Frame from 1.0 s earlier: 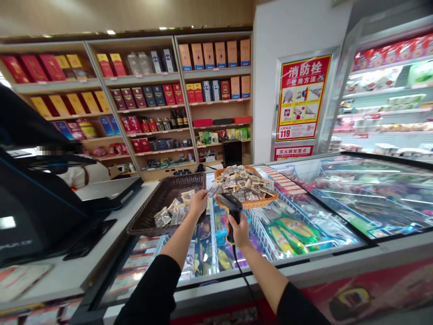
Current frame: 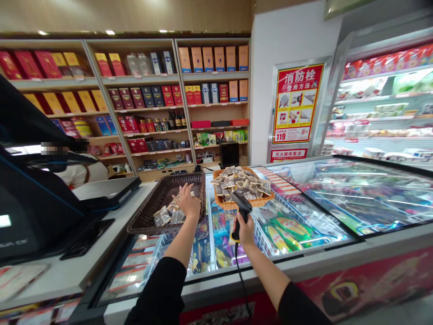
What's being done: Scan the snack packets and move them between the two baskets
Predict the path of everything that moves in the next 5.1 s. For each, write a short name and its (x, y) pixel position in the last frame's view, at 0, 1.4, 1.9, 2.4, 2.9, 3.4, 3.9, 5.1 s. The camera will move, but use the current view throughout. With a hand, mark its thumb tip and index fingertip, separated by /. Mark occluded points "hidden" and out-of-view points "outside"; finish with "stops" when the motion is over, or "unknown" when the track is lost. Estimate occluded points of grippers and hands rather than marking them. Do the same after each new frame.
black and yellow barcode scanner: (242, 208) (231, 207) (228, 209) (240, 208) (274, 204) (273, 203) (237, 206) (231, 208)
clear snack packet: hidden (206, 188) (208, 191) (188, 191) hidden hidden hidden hidden
clear snack packet: hidden hidden hidden hidden hidden (239, 176) (205, 187) (211, 189)
left hand: (191, 198)/(195, 185) (203, 192)/(204, 194) (205, 193)/(205, 195) (184, 194)/(180, 188) (247, 184)/(252, 179) (245, 187)/(242, 182) (206, 190)/(205, 189) (208, 196)/(210, 192)
right hand: (238, 212)/(239, 218) (229, 214)/(231, 218) (226, 215)/(228, 220) (236, 213)/(237, 219) (269, 204)/(269, 210) (269, 205)/(269, 211) (234, 211)/(235, 215) (228, 217)/(229, 220)

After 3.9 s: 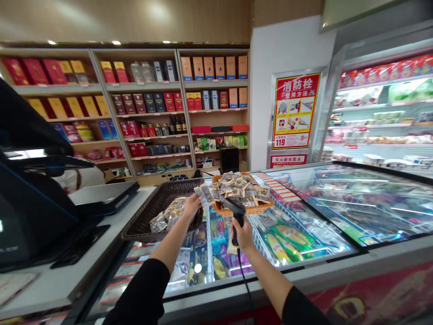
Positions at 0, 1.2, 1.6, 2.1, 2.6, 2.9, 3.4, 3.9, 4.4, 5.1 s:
black and yellow barcode scanner: (236, 213) (230, 216) (228, 214) (268, 207) (282, 210) (278, 208) (236, 210) (221, 217) (221, 217) (242, 214)
clear snack packet: hidden hidden hidden hidden (265, 190) (262, 189) (205, 190) (199, 199) (198, 198) (187, 198)
left hand: (205, 196)/(204, 195) (207, 202)/(209, 198) (208, 202)/(210, 196) (195, 199)/(196, 188) (271, 197)/(267, 190) (264, 196)/(261, 189) (209, 194)/(207, 191) (202, 198)/(201, 198) (202, 197)/(200, 199) (190, 201)/(176, 189)
right hand: (233, 218)/(234, 223) (226, 224)/(227, 228) (225, 223)/(226, 228) (264, 209)/(264, 216) (278, 209)/(277, 215) (276, 207)/(274, 214) (234, 217)/(235, 222) (219, 228)/(220, 226) (219, 227)/(220, 230) (240, 217)/(241, 225)

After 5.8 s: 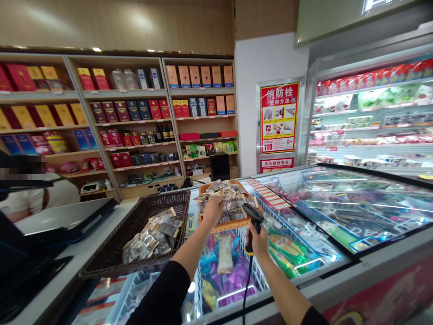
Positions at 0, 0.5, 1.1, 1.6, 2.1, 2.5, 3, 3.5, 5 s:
black and yellow barcode scanner: (254, 219) (216, 233) (218, 236) (226, 235) (245, 224) (245, 221) (217, 234) (210, 238) (252, 223)
clear snack packet: (220, 198) (191, 211) (196, 212) (171, 212) hidden hidden hidden hidden hidden
clear snack packet: hidden hidden hidden hidden hidden (217, 208) (182, 209) (188, 212) hidden
left hand: (224, 202)/(226, 201) (189, 218)/(187, 213) (194, 220)/(193, 214) (170, 218)/(166, 208) (208, 217)/(210, 208) (229, 216)/(221, 216) (186, 215)/(183, 218) (188, 218)/(184, 221) (208, 211)/(201, 208)
right hand: (249, 222)/(251, 231) (213, 242)/(215, 247) (213, 248)/(214, 252) (220, 243)/(222, 248) (240, 228)/(243, 235) (241, 226)/(242, 232) (215, 244)/(217, 247) (209, 250)/(211, 254) (248, 226)/(250, 235)

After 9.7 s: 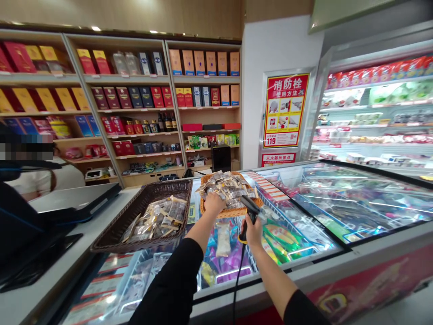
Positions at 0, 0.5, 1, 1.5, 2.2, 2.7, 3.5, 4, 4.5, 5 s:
black and yellow barcode scanner: (250, 210) (248, 210) (203, 224) (204, 224) (232, 215) (259, 210) (212, 219) (205, 220) (208, 221) (253, 210)
clear snack packet: (214, 192) (210, 196) (181, 203) (183, 203) hidden hidden hidden hidden hidden hidden
clear snack packet: hidden hidden hidden hidden hidden (226, 194) (180, 199) (186, 200) (183, 200) hidden
left hand: (225, 202)/(218, 197) (210, 199)/(210, 197) (181, 206)/(179, 205) (182, 207)/(177, 200) (168, 207)/(162, 194) (231, 204)/(231, 199) (184, 206)/(183, 203) (184, 205)/(185, 201) (180, 204)/(179, 197) (204, 200)/(209, 194)
right hand: (246, 213)/(248, 220) (244, 214)/(246, 220) (201, 236)/(203, 235) (203, 236)/(204, 237) (228, 218)/(230, 226) (256, 213)/(257, 219) (209, 229)/(211, 231) (204, 233)/(205, 233) (205, 232)/(207, 235) (249, 212)/(250, 220)

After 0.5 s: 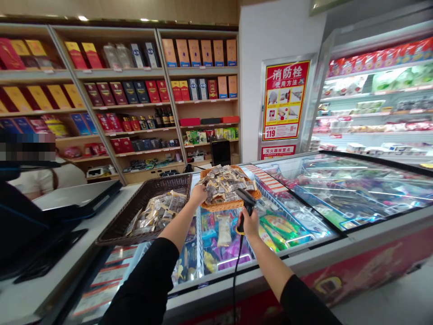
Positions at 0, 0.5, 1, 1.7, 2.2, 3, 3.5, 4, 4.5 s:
black and yellow barcode scanner: (246, 202) (202, 216) (204, 216) (230, 207) (257, 202) (211, 211) (204, 213) (207, 213) (251, 202)
clear snack packet: (209, 190) (181, 197) (183, 197) hidden hidden hidden hidden hidden hidden
clear snack packet: hidden hidden hidden hidden (224, 188) (180, 193) (185, 194) (182, 194) hidden
left hand: (209, 193)/(209, 191) (180, 200)/(178, 199) (181, 201)/(177, 194) (167, 201)/(161, 189) (230, 197)/(230, 192) (183, 199)/(182, 197) (184, 199)/(184, 195) (180, 198)/(179, 191) (203, 194)/(208, 187)
right hand: (243, 206)/(244, 212) (201, 227)/(202, 227) (202, 227)/(204, 229) (226, 210)/(228, 217) (254, 205)/(255, 210) (209, 221)/(210, 223) (204, 225)/(205, 225) (204, 224)/(206, 227) (247, 203)/(248, 212)

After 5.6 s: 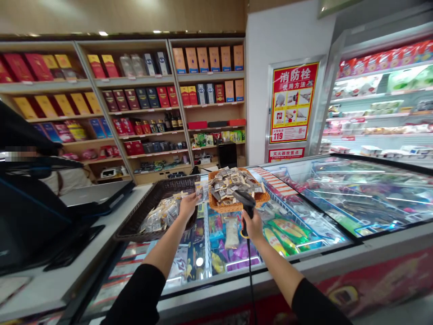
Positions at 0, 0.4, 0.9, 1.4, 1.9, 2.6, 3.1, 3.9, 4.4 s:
black and yellow barcode scanner: (246, 203) (221, 211) (219, 212) (228, 209) (267, 200) (262, 202) (225, 210) (228, 209) (262, 202)
clear snack packet: (201, 190) (199, 192) (199, 193) (175, 198) hidden hidden hidden hidden hidden
clear snack packet: hidden hidden hidden hidden (229, 181) (213, 191) (206, 191) (199, 188) hidden
left hand: (202, 194)/(202, 193) (198, 196)/(200, 196) (198, 197)/(200, 195) (179, 200)/(173, 193) (237, 188)/(236, 186) (212, 191)/(209, 192) (203, 199)/(201, 199) (193, 195)/(193, 189) (221, 193)/(225, 188)
right hand: (242, 209)/(244, 215) (219, 220)/(220, 221) (218, 221)/(220, 223) (225, 216)/(227, 220) (265, 202)/(267, 210) (258, 205)/(259, 213) (221, 217)/(222, 223) (224, 218)/(226, 223) (257, 204)/(259, 212)

